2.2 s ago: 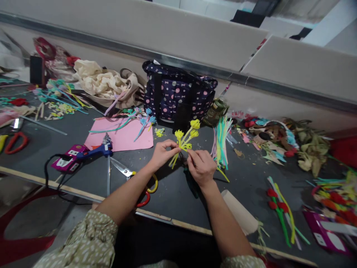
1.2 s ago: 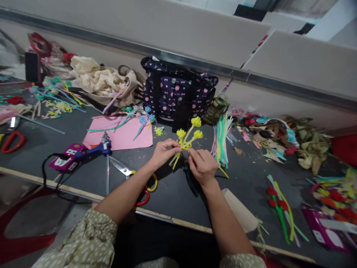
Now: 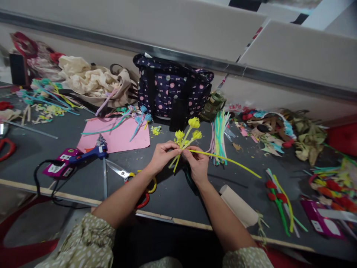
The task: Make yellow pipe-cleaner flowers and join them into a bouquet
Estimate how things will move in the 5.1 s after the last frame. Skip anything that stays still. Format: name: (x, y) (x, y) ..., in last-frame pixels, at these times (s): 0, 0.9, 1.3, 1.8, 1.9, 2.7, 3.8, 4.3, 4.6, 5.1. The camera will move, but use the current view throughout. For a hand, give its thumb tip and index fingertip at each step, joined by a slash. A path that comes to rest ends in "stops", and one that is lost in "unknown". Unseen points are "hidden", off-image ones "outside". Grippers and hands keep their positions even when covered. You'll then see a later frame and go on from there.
yellow pipe-cleaner flower bouquet: (185, 141) (189, 144) (186, 145) (184, 142) (183, 142) (185, 147) (186, 146) (185, 146) (187, 149) (189, 152)
left hand: (182, 151)/(181, 151) (184, 154)/(181, 155) (184, 153)/(181, 155) (182, 152)/(180, 152) (182, 152)/(180, 153) (181, 159)/(178, 161) (182, 156)/(180, 157) (182, 156)/(180, 157) (182, 159)/(180, 161) (182, 162)/(178, 163)
right hand: (185, 151)/(186, 150) (185, 151)/(185, 153) (186, 151)/(185, 152) (186, 151)/(187, 151) (186, 151)/(187, 151) (185, 156)/(185, 156) (184, 157)/(184, 153) (184, 155)/(185, 153) (184, 157)/(183, 158) (183, 161)/(183, 158)

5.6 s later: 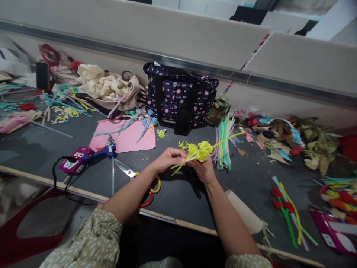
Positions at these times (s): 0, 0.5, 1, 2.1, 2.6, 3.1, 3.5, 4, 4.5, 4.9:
yellow pipe-cleaner flower bouquet: (195, 153) (192, 151) (189, 149) (195, 163) (198, 161) (193, 148) (191, 145) (190, 146) (190, 142) (189, 143)
left hand: (187, 162)/(185, 163) (185, 158)/(185, 160) (186, 157)/(185, 158) (185, 168)/(184, 168) (187, 165)/(186, 167) (188, 156)/(186, 157) (188, 156)/(188, 157) (187, 156)/(187, 156) (187, 154)/(187, 153) (186, 154)/(186, 152)

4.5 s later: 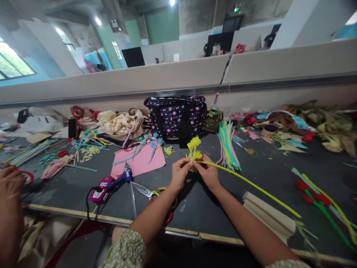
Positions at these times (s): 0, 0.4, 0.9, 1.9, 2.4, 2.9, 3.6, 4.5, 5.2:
yellow pipe-cleaner flower bouquet: (194, 152) (193, 153) (194, 151) (192, 152) (193, 151) (195, 152) (194, 153) (195, 154) (201, 157)
right hand: (194, 162)/(194, 163) (193, 162)/(195, 161) (195, 162)/(196, 162) (196, 161)/(195, 163) (196, 162)/(195, 161) (197, 161)/(196, 162) (196, 161)/(195, 163) (195, 165)/(195, 163) (202, 158)/(203, 158)

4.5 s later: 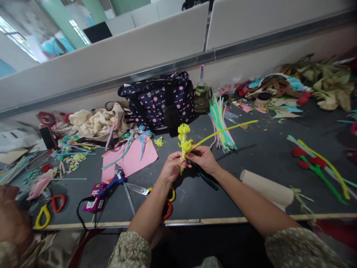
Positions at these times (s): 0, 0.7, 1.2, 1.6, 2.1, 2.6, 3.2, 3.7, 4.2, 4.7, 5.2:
yellow pipe-cleaner flower bouquet: (185, 144) (192, 145) (191, 142) (190, 143) (184, 145) (186, 145) (183, 145) (187, 147) (190, 150) (189, 152) (191, 153)
right hand: (185, 157)/(185, 155) (193, 146)/(194, 146) (188, 150)/(191, 144) (188, 152)/(191, 146) (187, 152)/(191, 150) (187, 152)/(192, 149) (188, 152)/(191, 148) (188, 155)/(191, 151) unknown

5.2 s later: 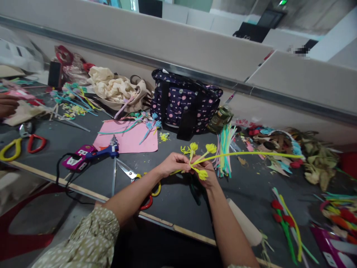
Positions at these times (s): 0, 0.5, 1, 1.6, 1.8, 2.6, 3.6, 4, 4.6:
yellow pipe-cleaner flower bouquet: (196, 161) (197, 161) (196, 161) (197, 161) (197, 160) (198, 161) (196, 159) (194, 158) (205, 148)
left hand: (192, 168)/(189, 168) (191, 166)/(190, 168) (192, 165)/(189, 167) (192, 165)/(190, 167) (192, 165)/(190, 166) (193, 165)/(191, 166) (192, 163)/(190, 165) (191, 161)/(189, 164) (198, 156)/(196, 158)
right hand: (193, 164)/(193, 163) (193, 163)/(195, 163) (193, 163)/(194, 162) (193, 163)/(196, 162) (195, 163)/(198, 162) (194, 161)/(196, 162) (193, 162)/(193, 158) (192, 161)/(192, 158) (204, 155)/(199, 148)

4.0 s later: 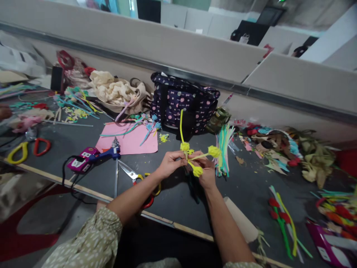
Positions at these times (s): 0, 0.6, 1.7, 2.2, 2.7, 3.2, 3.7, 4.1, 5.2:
yellow pipe-cleaner flower bouquet: (192, 159) (201, 150) (192, 158) (193, 155) (193, 157) (196, 158) (192, 161) (192, 165) (182, 156)
left hand: (189, 162)/(187, 164) (194, 157)/(193, 159) (185, 167)/(184, 166) (188, 165)/(183, 168) (194, 173)/(191, 169) (195, 179)/(195, 178) (193, 177)/(190, 174) (192, 179)/(189, 180) (180, 165)/(178, 167)
right hand: (190, 161)/(190, 159) (200, 156)/(195, 150) (194, 166)/(189, 169) (191, 166)/(193, 164) (194, 163)/(196, 162) (197, 166)/(197, 165) (193, 173)/(191, 169) (197, 178)/(190, 175) (192, 171)/(188, 166)

